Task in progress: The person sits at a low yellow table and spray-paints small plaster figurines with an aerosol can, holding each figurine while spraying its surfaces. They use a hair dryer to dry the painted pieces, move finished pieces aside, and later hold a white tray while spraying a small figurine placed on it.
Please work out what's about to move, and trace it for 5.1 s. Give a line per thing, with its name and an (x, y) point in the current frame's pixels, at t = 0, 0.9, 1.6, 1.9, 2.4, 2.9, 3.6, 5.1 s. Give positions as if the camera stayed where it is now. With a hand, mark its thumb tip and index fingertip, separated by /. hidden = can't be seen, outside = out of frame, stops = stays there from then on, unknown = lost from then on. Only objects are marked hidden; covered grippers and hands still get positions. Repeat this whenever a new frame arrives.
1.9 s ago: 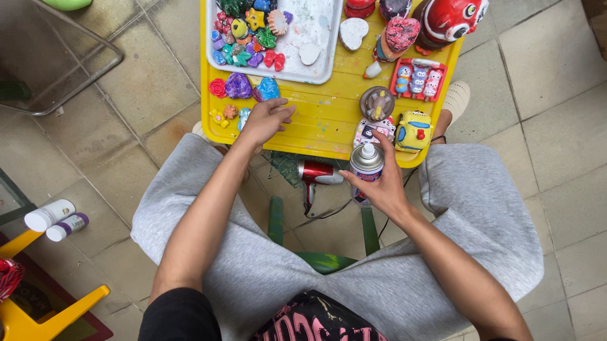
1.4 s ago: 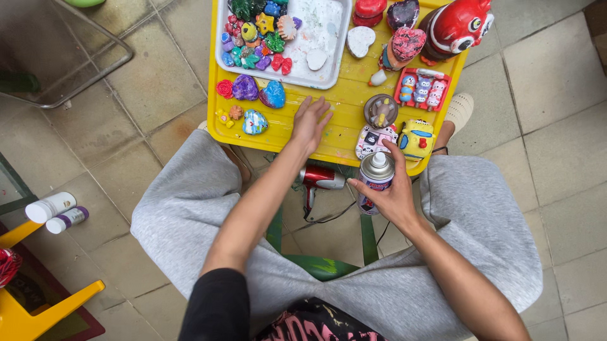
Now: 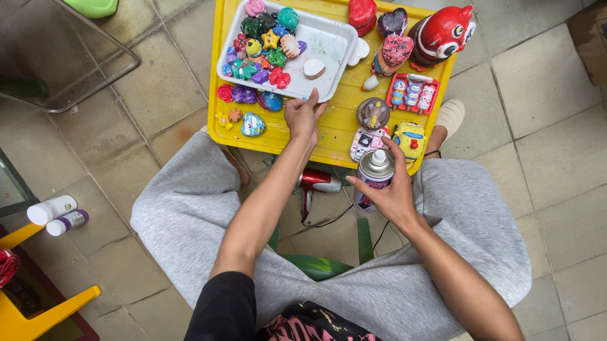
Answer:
white plastic tray: (287, 49) (282, 64) (280, 62) (289, 42) (287, 58) (286, 62) (293, 71) (289, 73)
aerosol spray can: (374, 176) (370, 176) (370, 169) (363, 168) (366, 169) (363, 175) stops
pile of small colorful plaster figurines: (263, 45) (263, 46) (265, 47) (265, 38) (267, 46) (271, 42) (279, 42) (286, 29)
left hand: (316, 87)/(305, 95) (302, 97)/(293, 103) (309, 95)/(294, 97) (292, 71)/(304, 75) (290, 86)/(299, 91) (283, 83)/(294, 89) (286, 89)/(295, 95) (267, 84)/(276, 92)
right hand: (351, 181)/(386, 137) (347, 182)/(381, 136) (348, 172)/(381, 129) (340, 172)/(372, 128) (344, 174)/(376, 131) (341, 183)/(371, 136) stops

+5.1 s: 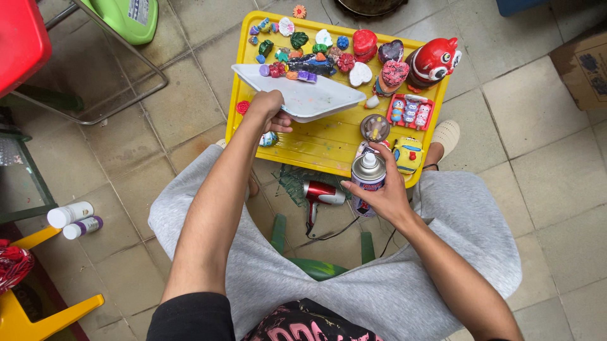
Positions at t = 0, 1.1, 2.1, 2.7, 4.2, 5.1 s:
white plastic tray: (299, 93) (259, 71) (256, 75) (216, 93) (278, 137) (280, 123)
aerosol spray can: (367, 180) (366, 180) (365, 175) (361, 169) (346, 161) (346, 161)
small white and orange chicken figurine: (372, 102) (372, 102) (372, 102) (372, 102) hidden (280, 125)
left hand: (279, 102)/(287, 109) (254, 92)/(234, 75) (231, 103)/(229, 89) (207, 126)/(203, 118) (239, 136)/(250, 135) (234, 130)/(251, 125)
right hand: (347, 185)/(373, 143) (346, 186)/(371, 144) (343, 182)/(369, 141) (339, 172)/(364, 146) (374, 118)/(370, 108) (274, 134)/(275, 115)

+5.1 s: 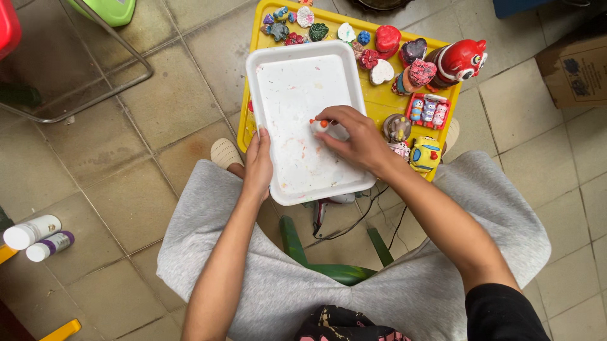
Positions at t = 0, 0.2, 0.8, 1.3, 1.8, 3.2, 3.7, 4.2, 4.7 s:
white plastic tray: (309, 121) (308, 122) (299, 97) (295, 92) (323, 111) (342, 122) (341, 114) stops
aerosol spray can: (376, 160) (376, 160) (376, 160) (382, 149) (427, 190) (435, 217) (449, 218) (446, 219) (434, 168)
small white and orange chicken figurine: (321, 125) (316, 126) (309, 102) (304, 90) (338, 111) (355, 123) (355, 121) (357, 123) (359, 118)
left hand: (262, 129)/(274, 124) (284, 141)/(280, 126) (274, 134)/(273, 115) (284, 160)/(261, 106) (304, 179)/(293, 117) (302, 186)/(305, 125) (307, 194)/(304, 124) (318, 195)/(306, 123) (330, 193)/(313, 123)
right hand: (319, 135)/(322, 114) (318, 144)/(320, 114) (417, 124)/(423, 114) (364, 147)/(410, 128) (393, 179)/(423, 153) (403, 209)/(409, 191) (414, 210)/(430, 188) (411, 211)/(427, 183) (403, 181)/(397, 131)

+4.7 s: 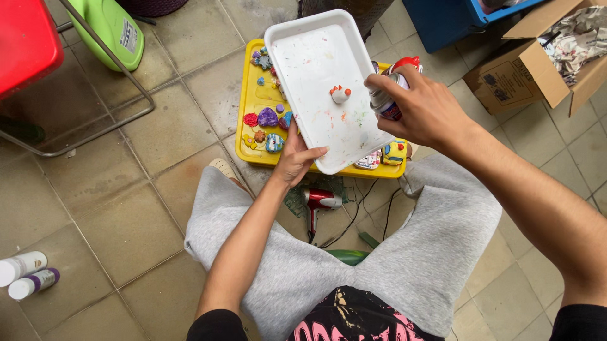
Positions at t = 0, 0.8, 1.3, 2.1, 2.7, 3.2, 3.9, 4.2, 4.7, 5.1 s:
white plastic tray: (328, 91) (329, 88) (329, 92) (322, 173) (318, 162) (322, 164) (327, 153) (324, 154) (327, 146) (327, 152)
aerosol spray can: (396, 99) (399, 88) (415, 130) (414, 196) (409, 202) (405, 203) (405, 199) (407, 220) (394, 220) (406, 201)
small white and orange chicken figurine: (340, 95) (338, 93) (333, 94) (325, 174) (318, 164) (323, 166) (330, 159) stops
left hand: (326, 153)/(306, 106) (324, 152)/(303, 105) (300, 141)/(293, 108) (281, 205)/(282, 171) (278, 193)/(284, 173) (279, 189)/(285, 177) (290, 198)/(295, 173) (281, 199)/(291, 173) (289, 202)/(289, 171) (292, 201)/(293, 170)
right hand: (379, 122)/(368, 80) (377, 101)/(371, 50) (390, 114)/(412, 69) (386, 202)/(409, 178) (383, 205)/(405, 183) (381, 207)/(399, 182) (380, 201)/(399, 173) (384, 209)/(388, 174) (372, 210)/(377, 175) (379, 208)/(395, 179)

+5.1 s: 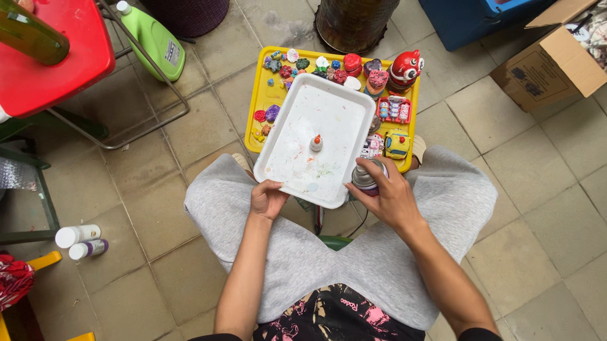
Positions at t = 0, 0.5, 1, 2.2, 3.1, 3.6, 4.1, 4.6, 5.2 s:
white plastic tray: (315, 140) (321, 144) (321, 141) (314, 124) (317, 122) (317, 116) (325, 120) (327, 115) (322, 117)
aerosol spray can: (369, 178) (388, 174) (383, 171) (370, 156) (380, 147) (366, 148) (364, 131) (383, 131) (384, 124)
small white and orange chicken figurine: (316, 144) (320, 146) (322, 142) (317, 128) (319, 127) (318, 125) (353, 122) (355, 119) (350, 117)
left hand: (278, 184)/(284, 158) (272, 180)/(281, 154) (273, 179)/(283, 154) (298, 173)/(297, 150) (298, 177)/(297, 152) (307, 177)/(303, 153) stops
right hand: (349, 188)/(360, 158) (356, 187)/(351, 166) (354, 181)/(351, 160) (350, 168)/(356, 140) (358, 158)/(369, 129) (347, 162)/(352, 133) (347, 147)/(349, 113) (367, 146)/(368, 112) (365, 137)/(367, 103)

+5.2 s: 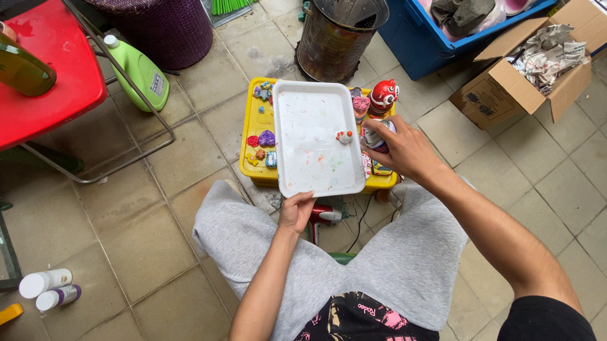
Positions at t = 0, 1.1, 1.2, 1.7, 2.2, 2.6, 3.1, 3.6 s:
white plastic tray: (319, 138) (317, 136) (315, 136) (316, 138) (314, 139) (314, 139) (308, 139) (247, 139)
aerosol spray can: (381, 140) (396, 146) (395, 145) (391, 149) (385, 148) (383, 149) (387, 161) (367, 182)
small white and orange chicken figurine: (344, 137) (345, 137) (344, 136) (344, 135) (341, 134) (342, 136) (335, 137) (272, 136)
left hand: (309, 193)/(306, 172) (303, 190)/(301, 169) (302, 190)/(301, 169) (299, 189)/(299, 168) (297, 189)/(297, 169) (299, 190)/(298, 169) (299, 191)/(296, 170) (255, 181)/(235, 168)
right hand: (365, 152)/(366, 123) (366, 142)/(371, 111) (366, 142)/(371, 112) (364, 147)/(370, 116) (363, 149)/(369, 121) (360, 151)/(363, 122) (364, 151)/(374, 121) (348, 172)/(357, 149)

